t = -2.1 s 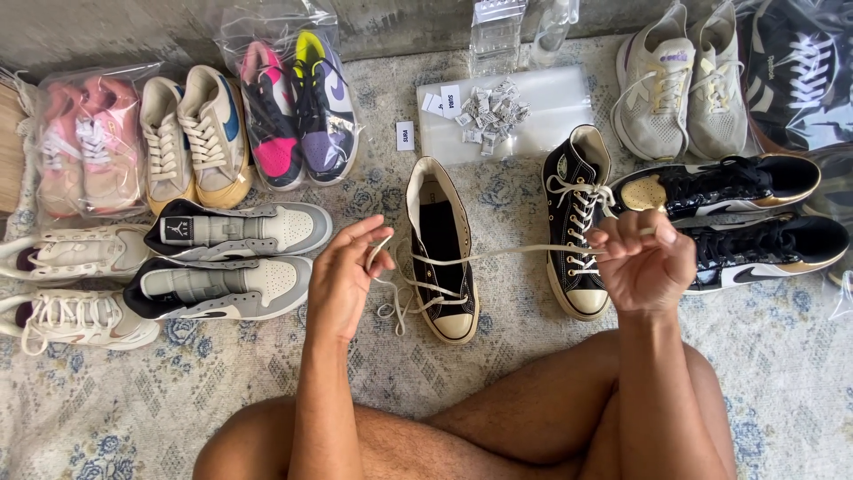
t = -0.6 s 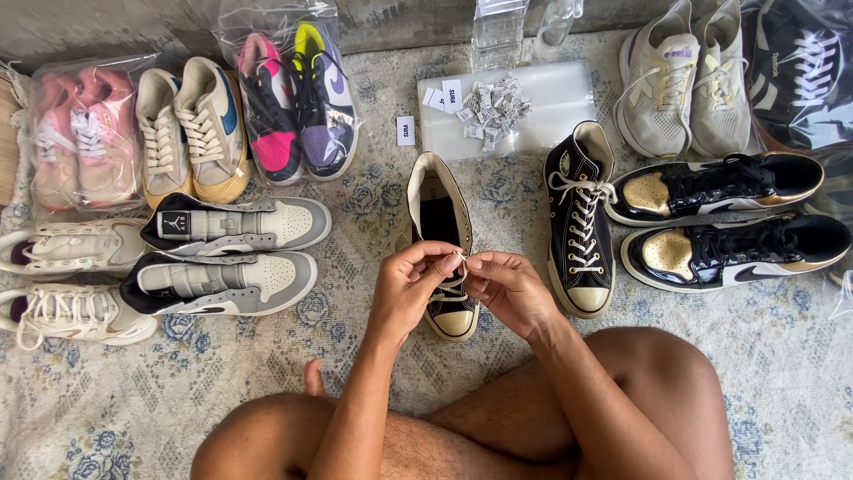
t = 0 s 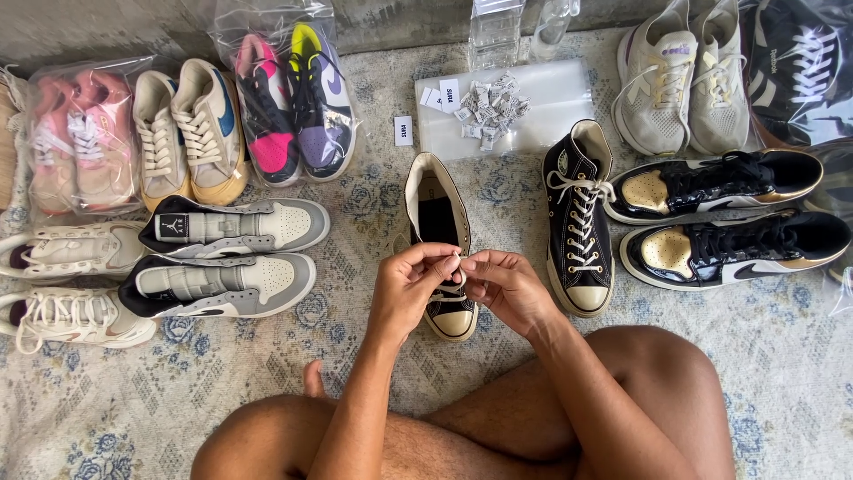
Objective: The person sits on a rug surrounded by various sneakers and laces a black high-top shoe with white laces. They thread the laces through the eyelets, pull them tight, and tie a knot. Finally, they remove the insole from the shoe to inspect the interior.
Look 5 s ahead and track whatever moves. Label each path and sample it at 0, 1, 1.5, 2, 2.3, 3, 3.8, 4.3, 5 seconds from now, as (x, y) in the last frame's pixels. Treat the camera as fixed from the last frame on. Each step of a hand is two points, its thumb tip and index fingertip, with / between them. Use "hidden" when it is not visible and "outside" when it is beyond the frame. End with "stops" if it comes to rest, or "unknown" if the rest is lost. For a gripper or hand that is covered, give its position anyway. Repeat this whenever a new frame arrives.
white shoelace: (454, 273) (456, 275) (456, 275) (461, 274) (462, 275) (460, 276) (473, 264) (467, 268) (455, 277)
right hand: (467, 262)/(466, 265) (475, 263)/(475, 264) (474, 265)/(470, 253) (472, 258)/(463, 251) (468, 254)/(463, 262) (469, 257)/(459, 268) (491, 247)/(480, 246) (477, 254)/(464, 256) (460, 259)/(458, 252)

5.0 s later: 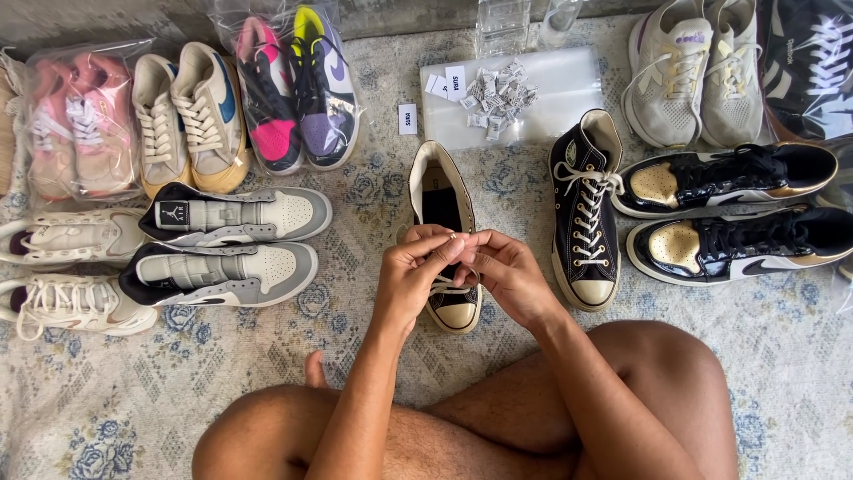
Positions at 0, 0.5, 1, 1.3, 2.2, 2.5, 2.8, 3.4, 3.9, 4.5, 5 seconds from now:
white shoelace: (458, 271) (456, 271) (457, 264) (441, 257) (398, 257) (393, 268) (382, 276) (418, 294) (460, 296) (460, 300) (455, 285)
left hand: (468, 242)/(470, 229) (461, 245)/(463, 239) (452, 243)/(457, 234) (398, 228)/(402, 216) (244, 234)/(244, 220) (173, 255)/(174, 240) (104, 278)/(112, 262) (329, 252)/(334, 250) (466, 318)/(470, 273) (459, 304)/(464, 299) (432, 277)/(449, 266)
right hand: (463, 252)/(461, 245) (460, 257)/(461, 258) (470, 254)/(463, 267) (469, 260)/(462, 275) (486, 263)/(485, 279) (509, 263)/(509, 280) (521, 263)/(521, 278) (503, 270)/(505, 286) (480, 293)/(489, 311) (474, 292)/(478, 314) (476, 287)/(477, 303)

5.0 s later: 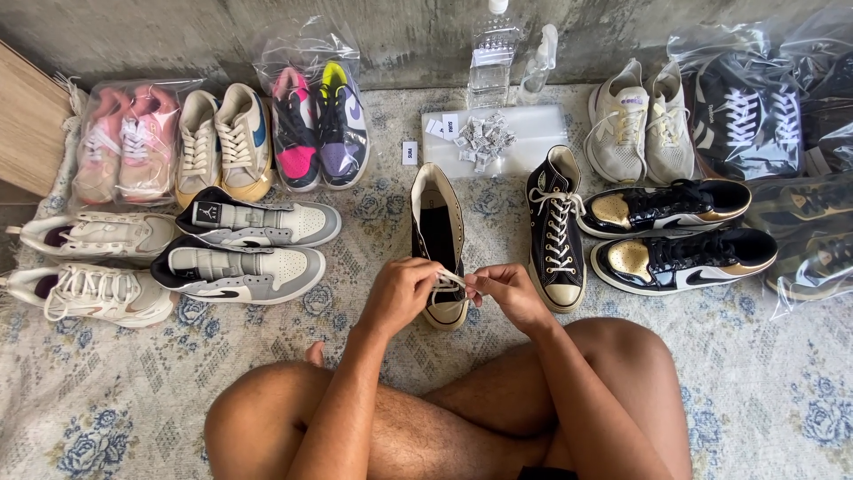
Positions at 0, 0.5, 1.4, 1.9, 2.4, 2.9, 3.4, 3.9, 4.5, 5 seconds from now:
white shoelace: (450, 279) (431, 262) (376, 248) (370, 245) (374, 249) (398, 266) (422, 277) (338, 309) stops
left hand: (431, 274)/(445, 266) (386, 249)/(394, 239) (314, 218)/(318, 205) (309, 206)/(311, 196) (312, 209)/(315, 197) (360, 247)/(365, 241) (424, 287)/(429, 269) (428, 297)/(426, 287) (426, 289)/(427, 286) (422, 293)/(425, 287)
right hand: (468, 277)/(468, 292) (469, 273)/(470, 289) (432, 285)/(430, 287) (431, 289)/(427, 289) (433, 292)/(429, 292) (437, 282)/(434, 286) (436, 287)/(431, 289) stops

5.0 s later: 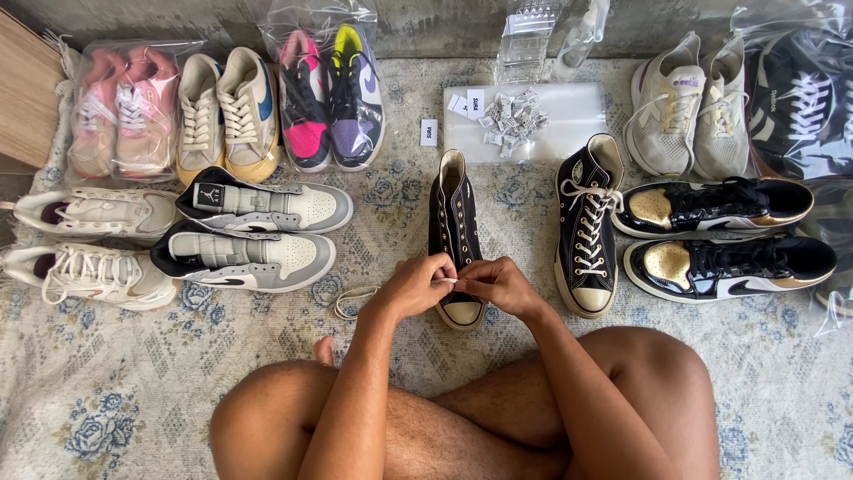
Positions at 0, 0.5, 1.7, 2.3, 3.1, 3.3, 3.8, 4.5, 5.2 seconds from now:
left hand: (446, 289)/(450, 283) (447, 295)/(446, 293) (454, 285)/(451, 293) (458, 285)/(452, 295) (455, 278)/(453, 293) (460, 284)/(456, 295) (454, 283)/(449, 297) (463, 288)/(458, 301) (461, 281)/(459, 294)
right hand: (462, 286)/(456, 286) (461, 289)/(457, 289) (471, 289)/(465, 282) (459, 290)/(454, 281) (454, 299)/(458, 297) (466, 303)/(462, 295) (461, 305)/(460, 292) (469, 303)/(464, 281) (467, 296)/(471, 276)

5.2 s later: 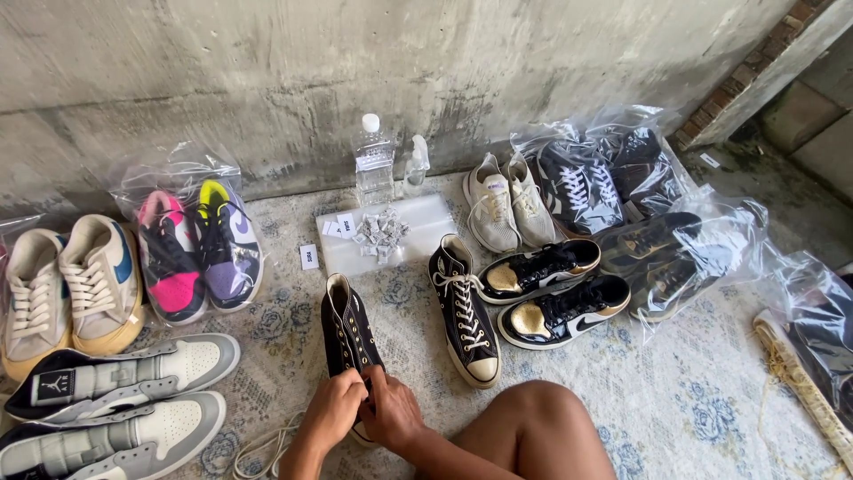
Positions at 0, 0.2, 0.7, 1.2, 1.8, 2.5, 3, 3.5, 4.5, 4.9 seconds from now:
white shoelace: (265, 451) (263, 451) (263, 464) (267, 470) (365, 389) (327, 373) (289, 380) (286, 381) (280, 394) (289, 372)
left hand: (360, 388)/(361, 403) (355, 386)/(354, 402) (366, 386)/(367, 390) (368, 392)/(369, 397) (357, 381)/(356, 405) (256, 375)/(270, 382) (100, 419)/(116, 430) (84, 425)/(101, 433) (24, 464)/(49, 456) (65, 422)/(89, 415)
right hand: (370, 402)/(368, 379) (370, 405)/(367, 391) (366, 403)/(370, 384) (381, 394)/(377, 395) (378, 388)/(373, 380) (396, 381)/(395, 375) (399, 382)/(401, 378) (403, 380)/(403, 379) (407, 366)/(408, 368) (420, 355)/(422, 360)

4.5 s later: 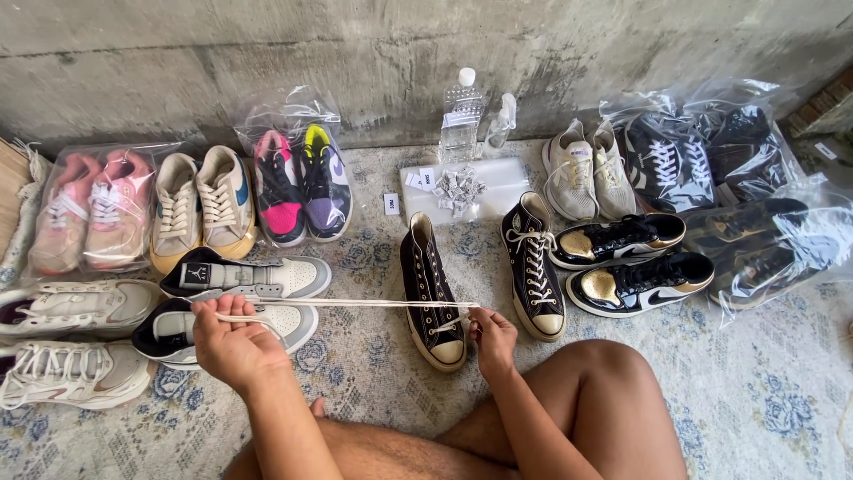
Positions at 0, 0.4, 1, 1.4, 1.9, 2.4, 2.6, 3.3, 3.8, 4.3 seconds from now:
white shoelace: (367, 304) (376, 287) (372, 293) (371, 303) (375, 298) (427, 307) (429, 307) (394, 304) (407, 304) (409, 303)
left hand: (191, 304)/(206, 304) (221, 279)/(237, 278) (188, 292)/(201, 285) (191, 291)/(198, 280) (210, 280)/(220, 275) (405, 304)/(398, 307) (424, 330)/(412, 303) (446, 320)/(450, 331) (437, 314)/(437, 320) (441, 313)/(439, 316)
right hand: (473, 310)/(473, 312) (486, 303)/(487, 308) (481, 312)/(485, 320) (476, 315)/(478, 322) (478, 307)/(479, 315) (459, 296)/(462, 300) (451, 292)/(454, 294) (445, 291)/(444, 294) (448, 325)/(450, 316) (440, 326)/(444, 322)

